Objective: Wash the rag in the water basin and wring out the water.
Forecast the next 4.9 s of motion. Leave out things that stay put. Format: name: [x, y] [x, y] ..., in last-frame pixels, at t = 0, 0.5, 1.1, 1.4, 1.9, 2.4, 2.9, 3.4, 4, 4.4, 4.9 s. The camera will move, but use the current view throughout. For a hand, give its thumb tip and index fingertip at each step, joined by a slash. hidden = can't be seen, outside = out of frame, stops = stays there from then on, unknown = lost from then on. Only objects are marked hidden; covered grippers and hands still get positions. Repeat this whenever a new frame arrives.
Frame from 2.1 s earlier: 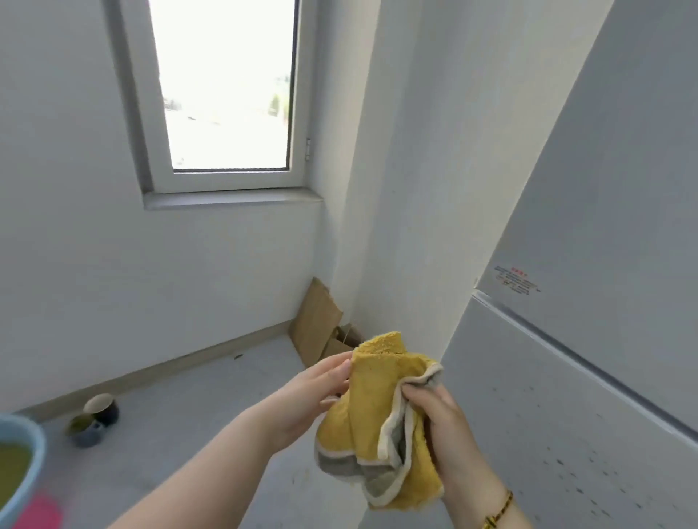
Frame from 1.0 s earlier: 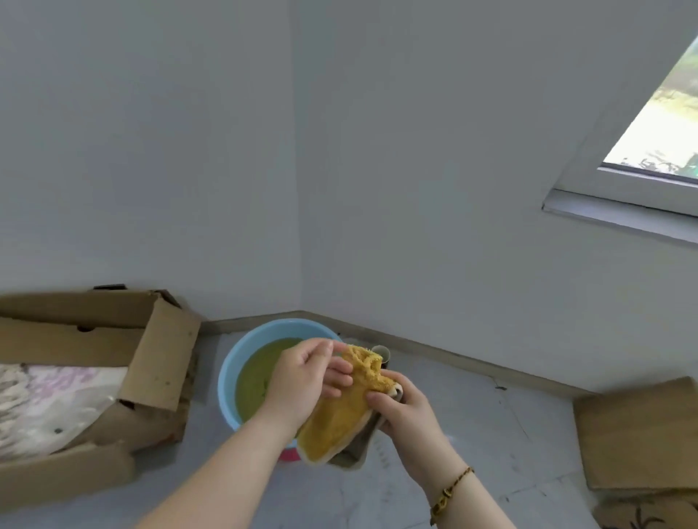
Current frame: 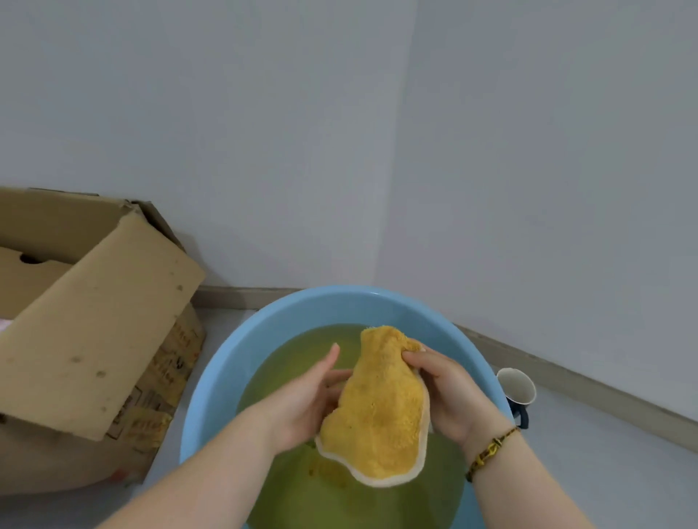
yellow rag: [378, 407] [342, 439] [352, 431] [351, 453] [346, 443] [341, 436] [347, 382] [348, 436] [366, 425] [357, 395] [336, 400]
left hand: [343, 350]/[370, 379] [335, 391]/[310, 372] [346, 356]/[335, 369] [340, 349]/[354, 387] [348, 391]/[336, 391] [334, 387]/[334, 392] [328, 341]/[350, 345] [369, 421]/[388, 403] [357, 410]/[372, 390] [370, 420]/[327, 371] [324, 341]/[322, 340]
right hand: [391, 354]/[377, 348] [360, 407]/[387, 377] [361, 384]/[362, 395] [364, 365]/[359, 400] [365, 413]/[380, 406] [364, 408]/[365, 408] [324, 437]/[388, 357] [384, 397]/[381, 391] [357, 446]/[368, 445] [392, 407]/[390, 391] [340, 410]/[341, 409]

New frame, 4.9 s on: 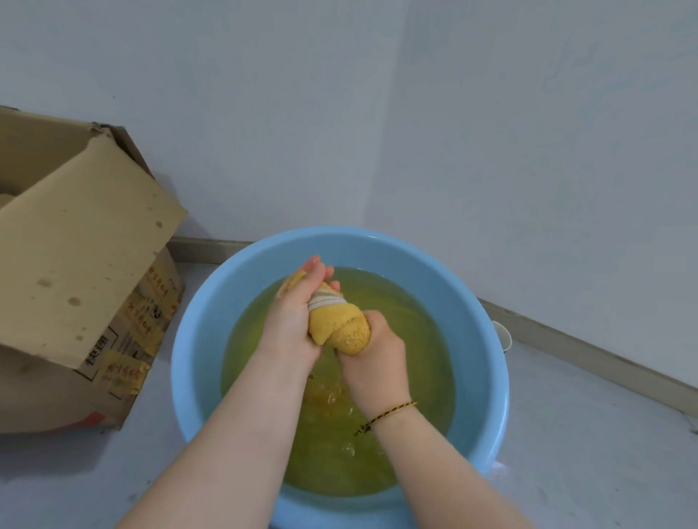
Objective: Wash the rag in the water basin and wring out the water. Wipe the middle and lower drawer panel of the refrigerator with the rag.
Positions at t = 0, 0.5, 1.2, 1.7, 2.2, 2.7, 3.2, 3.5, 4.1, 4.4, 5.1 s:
yellow rag: [335, 321] [346, 345] [364, 340] [375, 335] [484, 128] hidden hidden hidden hidden hidden hidden
left hand: [324, 262]/[323, 261] [346, 289]/[363, 274] [340, 336]/[347, 332] [353, 306]/[362, 299] [422, 89]/[429, 131] unknown
right hand: [337, 333]/[340, 330] [332, 383]/[351, 382] [375, 347]/[379, 350] [356, 370]/[372, 362] [462, 154]/[473, 148] unknown

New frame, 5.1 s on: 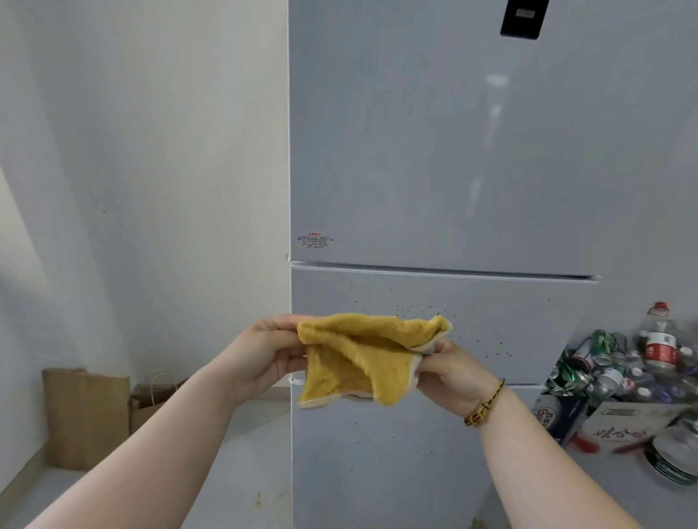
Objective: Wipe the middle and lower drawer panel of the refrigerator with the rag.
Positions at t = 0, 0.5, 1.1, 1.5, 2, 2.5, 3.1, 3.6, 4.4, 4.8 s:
yellow rag: [365, 356] [361, 369] [340, 394] [389, 318] [394, 274] [351, 277] [345, 274] [383, 274] [333, 311] [331, 343]
left hand: [312, 340]/[330, 337] [340, 361]/[349, 353] [341, 360]/[337, 329] [296, 284]/[288, 275] [296, 260]/[306, 261] [294, 264]/[305, 266] [293, 266]/[302, 267] [291, 266]/[300, 268] [290, 266]/[299, 269] [288, 297]/[293, 284]
right hand: [383, 368]/[375, 342] [379, 347]/[374, 332] [329, 373]/[327, 357] [385, 302]/[391, 284] [400, 264]/[412, 248] [346, 289]/[353, 266] [346, 276]/[332, 267] [382, 280]/[371, 260] [333, 318]/[315, 301] [336, 340]/[317, 335]

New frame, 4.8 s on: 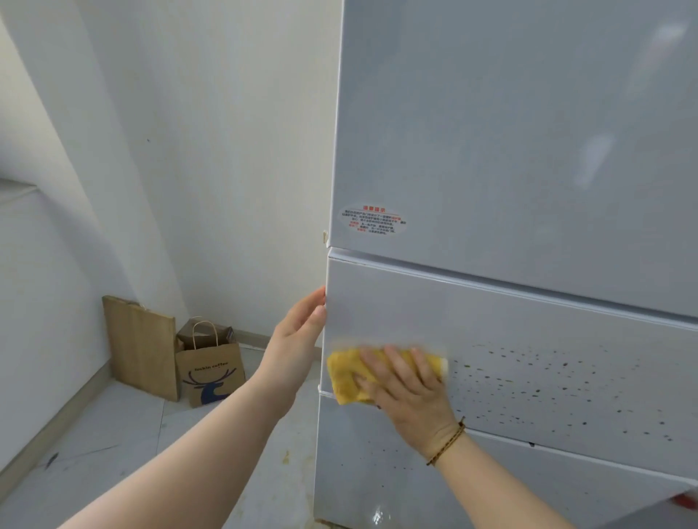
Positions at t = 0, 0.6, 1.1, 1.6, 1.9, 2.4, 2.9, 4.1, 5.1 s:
yellow rag: [380, 372] [394, 379] [492, 344] [679, 354] [626, 358] outside outside outside [664, 468]
left hand: [322, 300]/[333, 280] [332, 315]/[315, 276] [400, 371]/[423, 301] [511, 388]/[537, 314] [511, 384]/[531, 311] [580, 407]/[628, 336] [579, 405]/[623, 337] [586, 409]/[607, 339] [534, 409]/[538, 347]
right hand: [387, 369]/[360, 354] [408, 378]/[375, 358] [472, 350]/[497, 318] [666, 356]/outside [608, 366]/[650, 333] outside outside outside [652, 467]/[631, 451]

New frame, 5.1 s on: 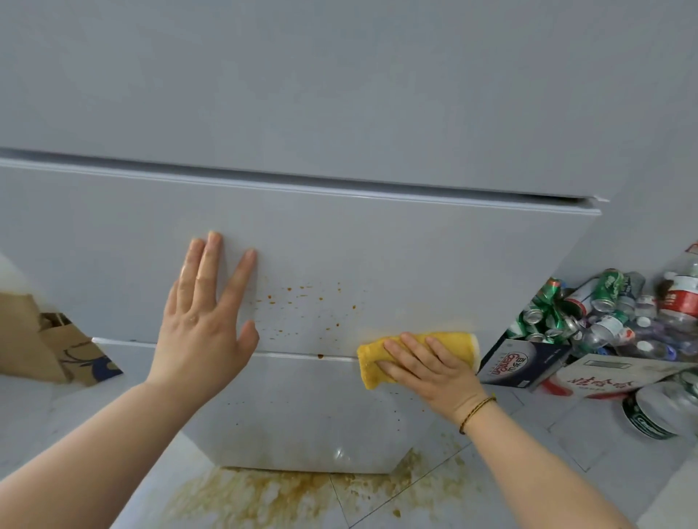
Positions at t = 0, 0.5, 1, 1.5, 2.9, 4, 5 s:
yellow rag: [414, 356] [413, 267] [339, 289] [287, 347] [195, 349] [300, 316] [83, 252]
left hand: [253, 315]/[243, 246] [242, 318]/[242, 248] [162, 307]/[111, 233] [138, 322]/[110, 239] [21, 319]/outside [85, 364]/[77, 295] [25, 269]/[21, 252]
right hand: [412, 358]/[382, 344] [398, 276]/[415, 239] [340, 287]/[304, 271] [278, 345]/[260, 339] [188, 348]/[170, 338] [283, 307]/[268, 308] [91, 254]/[71, 224]

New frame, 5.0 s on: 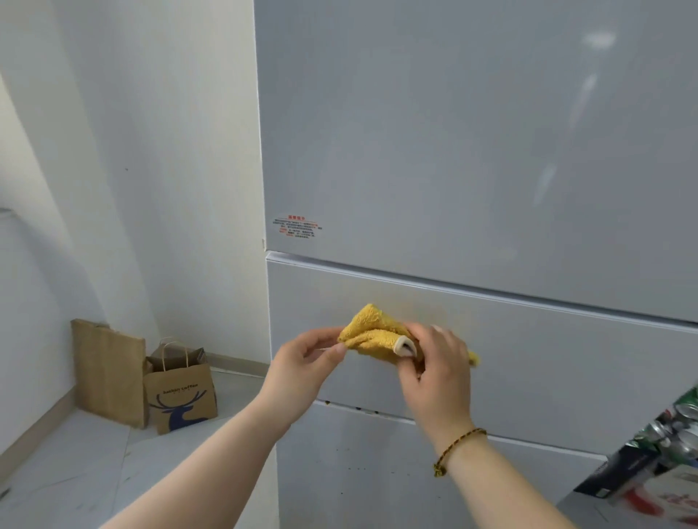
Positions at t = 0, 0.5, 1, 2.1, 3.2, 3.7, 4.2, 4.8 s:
yellow rag: [393, 337] [365, 309] [305, 386] [475, 311] [618, 418] [554, 454] [491, 488] [307, 437]
gray lower refrigerator door: [404, 480] [404, 480] [404, 480] [404, 480] [404, 480] [404, 480] [390, 482] [401, 501]
left hand: [342, 343]/[350, 333] [279, 313]/[283, 277] [269, 305]/[277, 278] [392, 376]/[386, 320] [415, 389]/[405, 342] [294, 416]/[281, 383] [293, 403]/[287, 393] [282, 446]/[271, 437]
right hand: [400, 339]/[395, 319] [380, 303]/[372, 292] [293, 382]/[289, 372] [478, 321]/[485, 297] [599, 424]/[633, 411] [543, 452]/[578, 433] [478, 478]/[504, 447] [292, 480]/[298, 421]

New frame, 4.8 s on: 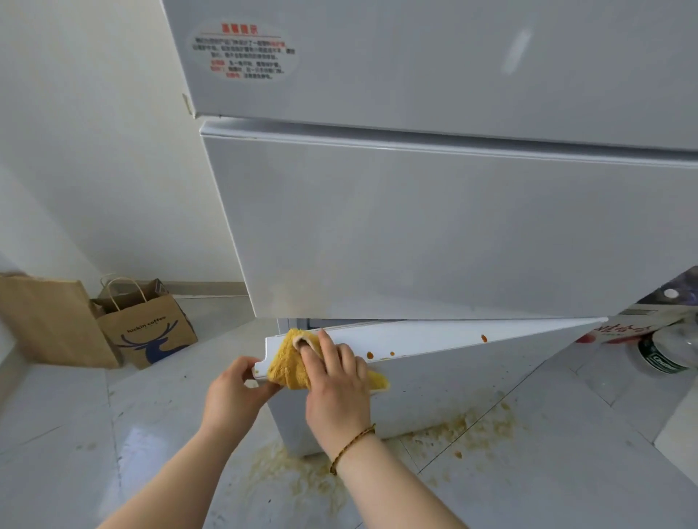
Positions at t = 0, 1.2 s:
yellow rag: [311, 362] [374, 346]
right hand: [303, 407]/[297, 348] [365, 380]/[363, 346]

